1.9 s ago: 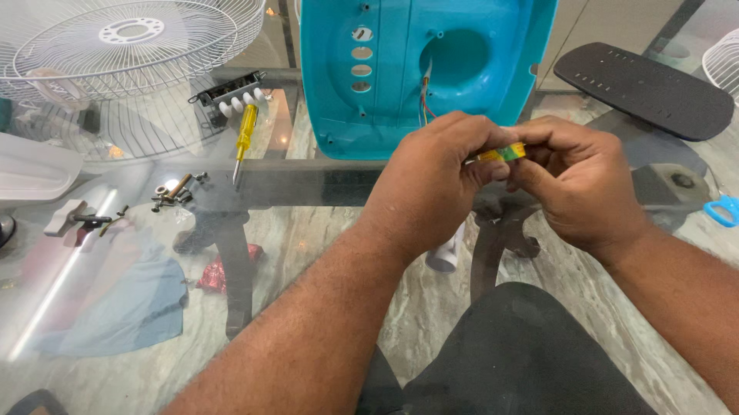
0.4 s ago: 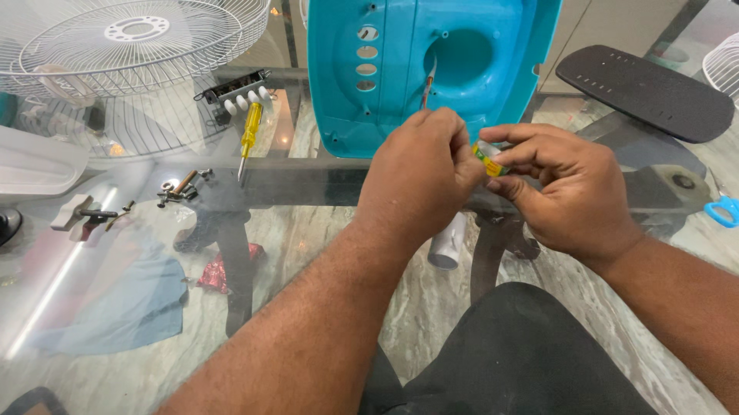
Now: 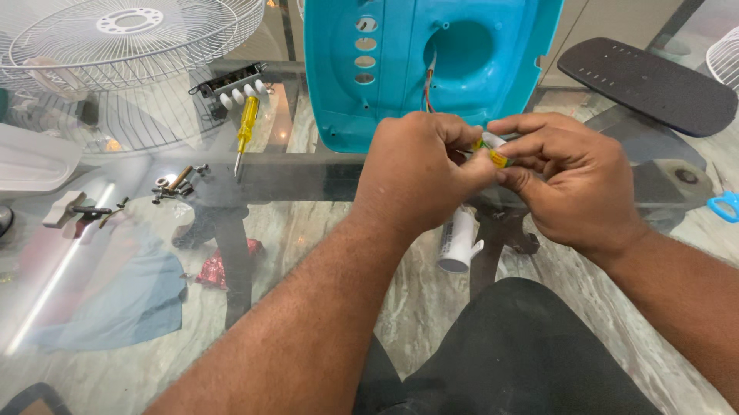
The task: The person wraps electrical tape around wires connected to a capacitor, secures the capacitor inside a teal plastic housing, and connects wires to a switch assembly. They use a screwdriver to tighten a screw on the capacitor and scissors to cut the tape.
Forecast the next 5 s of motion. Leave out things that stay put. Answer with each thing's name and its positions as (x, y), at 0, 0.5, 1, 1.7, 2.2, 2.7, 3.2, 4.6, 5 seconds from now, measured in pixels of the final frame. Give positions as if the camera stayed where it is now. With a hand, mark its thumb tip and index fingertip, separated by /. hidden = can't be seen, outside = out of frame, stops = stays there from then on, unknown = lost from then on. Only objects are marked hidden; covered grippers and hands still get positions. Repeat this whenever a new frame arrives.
white cylindrical capacitor: (457, 241) (456, 242) (455, 247) (456, 251) (455, 254) (459, 256) (454, 255) (445, 253) (446, 255)
left hand: (499, 166)/(477, 147) (485, 153)/(475, 155) (483, 153)/(473, 157) (489, 163)/(472, 161) (489, 164)/(469, 163) (495, 151)/(482, 153) (487, 145)/(472, 147) (477, 152)/(460, 149) (494, 168)/(477, 150)
right hand: (496, 173)/(495, 158) (498, 172)/(498, 160) (496, 173)/(496, 161) (496, 176)/(500, 168) (499, 175)/(506, 172) (500, 169)/(504, 158) (499, 172)/(507, 163) (495, 179)/(502, 170) (498, 173)/(500, 161)

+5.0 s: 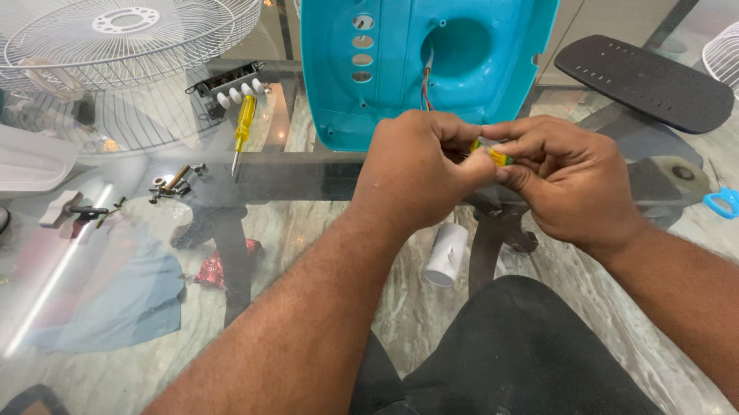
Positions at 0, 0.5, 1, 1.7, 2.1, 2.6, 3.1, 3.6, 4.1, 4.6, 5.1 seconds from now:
small tape roll with yellow-green label: (491, 152) (490, 166) (496, 166) (495, 153) (494, 153) (505, 138) (489, 156) (483, 159) (485, 163) (490, 162) (501, 162)
bundle of colored wires: (425, 88) (426, 89) (427, 91) (428, 88) (424, 86) (426, 83) (434, 95) (436, 92) (434, 93) (440, 95) (442, 98)
left hand: (493, 167)/(476, 150) (470, 169)/(460, 169) (478, 162)/(466, 169) (481, 151)/(472, 151) (477, 153)/(466, 150) (481, 151)/(473, 111) (487, 162)/(474, 157) (483, 162)/(472, 160) (476, 160)/(470, 162) (482, 165)/(472, 164) (493, 166)/(483, 160)
right hand: (497, 172)/(499, 160) (493, 182)/(489, 170) (496, 180)/(498, 171) (498, 168)/(501, 162) (494, 170)/(501, 161) (510, 154)/(512, 146) (506, 154)/(489, 167) (504, 157)/(488, 169) (512, 163)/(483, 169) (514, 157)/(485, 172) (512, 164)/(495, 177)

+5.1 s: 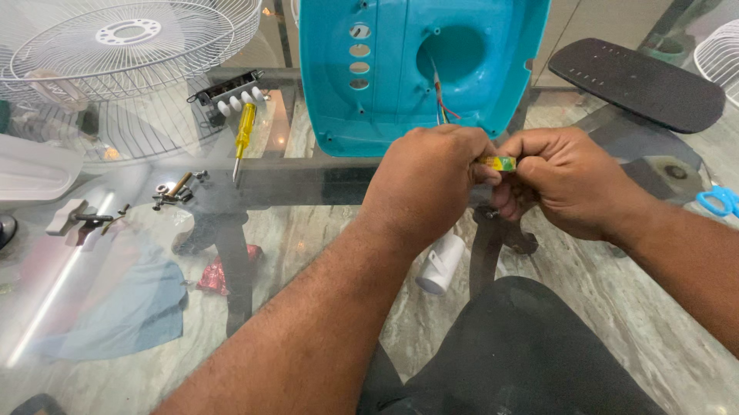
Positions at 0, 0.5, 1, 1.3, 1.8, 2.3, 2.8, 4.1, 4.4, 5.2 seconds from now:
small tape roll with yellow-green label: (499, 164) (525, 159) (524, 177) (517, 184) (527, 148) (488, 164) (475, 177) (481, 165) (489, 164) (479, 170)
bundle of colored wires: (440, 101) (438, 84) (439, 98) (438, 100) (439, 102) (437, 99) (435, 103) (432, 94) (430, 93) (430, 103)
left hand: (491, 168)/(481, 162) (506, 155)/(500, 130) (513, 176)/(502, 173) (500, 177)/(488, 169) (534, 178)/(516, 120) (507, 187)/(499, 141) (489, 186)/(484, 161) (498, 181)/(480, 144) (495, 170)/(484, 140) (498, 191)/(494, 144)
right hand: (511, 166)/(493, 179) (540, 182)/(526, 176) (534, 195)/(523, 188) (529, 204)/(518, 193) (544, 161)/(515, 165) (529, 171)/(513, 144) (504, 190)/(494, 189) (505, 171)/(504, 183) (510, 165)/(509, 177) (498, 176)/(500, 164)

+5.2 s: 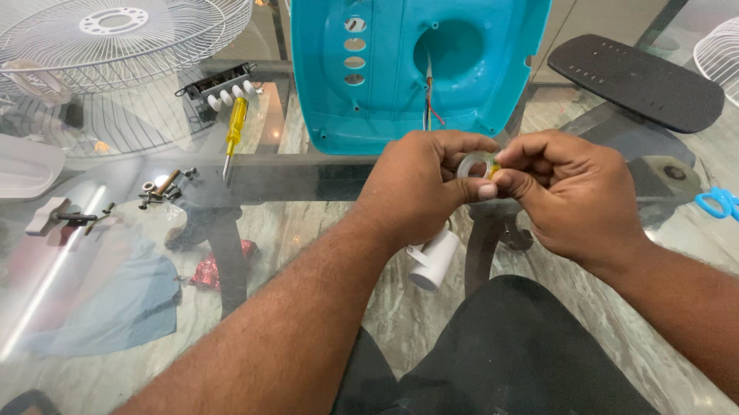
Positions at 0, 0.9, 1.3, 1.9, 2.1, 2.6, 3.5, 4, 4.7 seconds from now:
small tape roll with yellow-green label: (478, 169) (479, 168) (476, 164) (481, 176) (487, 176) (484, 179) (484, 175) (485, 177) (502, 158)
white cylindrical capacitor: (433, 261) (434, 259) (434, 258) (441, 265) (443, 265) (444, 265) (442, 262) (444, 262) (449, 263)
left hand: (497, 191)/(493, 143) (495, 192)/(488, 149) (494, 191)/(489, 146) (499, 203)/(496, 158) (504, 202)/(500, 157) (500, 206)/(499, 160) (496, 200)/(494, 155) (499, 203)/(496, 158) (501, 182)/(487, 128)
right hand: (497, 176)/(499, 163) (497, 179)/(496, 177) (508, 171)/(499, 157) (512, 172)/(505, 172) (514, 166)/(509, 167) (515, 172)/(513, 172) (512, 168)/(522, 155) (518, 171)/(542, 155) (530, 167)/(522, 146)

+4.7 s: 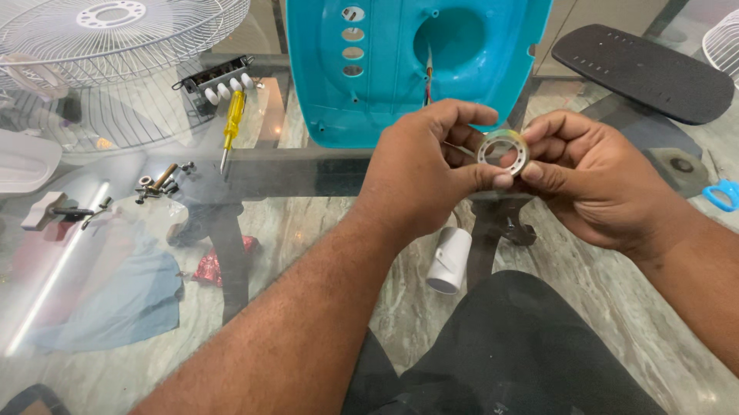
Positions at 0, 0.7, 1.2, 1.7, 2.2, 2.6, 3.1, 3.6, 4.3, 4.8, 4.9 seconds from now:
small tape roll with yellow-green label: (503, 152) (515, 144) (501, 157) (517, 167) (517, 166) (519, 159) (513, 160) (513, 160) (532, 176) (520, 157) (518, 154)
left hand: (503, 177)/(489, 121) (505, 173)/(499, 132) (504, 162)/(499, 138) (501, 185)/(488, 179) (505, 179)/(480, 186) (494, 154)/(490, 158) (497, 169)/(477, 173) (450, 114)/(478, 115) (494, 178)/(472, 182) (458, 194)/(450, 158) (446, 184)/(444, 163)
right hand: (532, 161)/(524, 140) (525, 169)/(514, 161) (516, 168)/(491, 171) (535, 163)/(509, 189) (540, 159)/(510, 191) (554, 141)/(513, 174) (538, 139)/(503, 179) (497, 185)/(516, 179) (520, 189)/(534, 187) (535, 171)/(523, 166) (528, 176)/(523, 169)

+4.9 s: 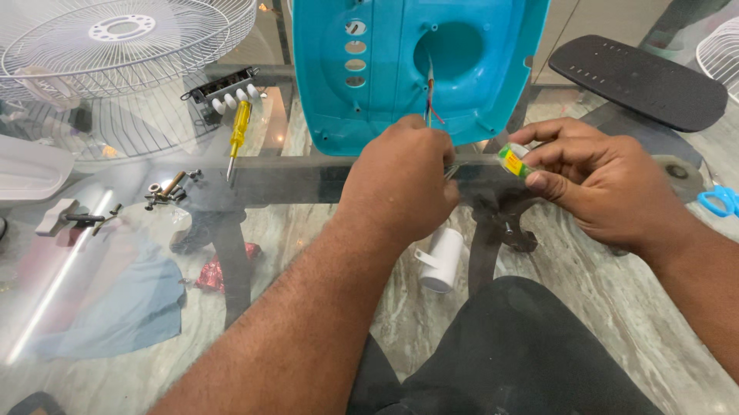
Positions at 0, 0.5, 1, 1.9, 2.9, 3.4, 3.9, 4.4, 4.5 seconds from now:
small tape roll with yellow-green label: (515, 160) (488, 170) (483, 159) (501, 154) (488, 152) (503, 151) (484, 179) (485, 156) (482, 143)
white cylindrical capacitor: (441, 259) (440, 255) (451, 254) (463, 252) (459, 263) (466, 256) (463, 255) (480, 250) (482, 249)
bundle of colored wires: (430, 101) (427, 100) (436, 101) (442, 103) (449, 108) (437, 96) (436, 105) (437, 99) (435, 98)
left hand: (444, 190)/(443, 169) (433, 188)/(417, 176) (469, 166)/(464, 157) (487, 157)/(473, 168) (487, 172)/(474, 178) (468, 158)/(459, 160) (466, 151)/(467, 171) (480, 157)/(469, 168) (478, 159)/(465, 171)
right hand: (525, 182)/(520, 175) (495, 189)/(495, 176) (490, 174)/(493, 170) (491, 170)/(513, 165) (507, 113)/(504, 158) (523, 134)/(506, 160) (487, 201)/(482, 215) (494, 185)/(472, 173) (494, 183)/(470, 167)

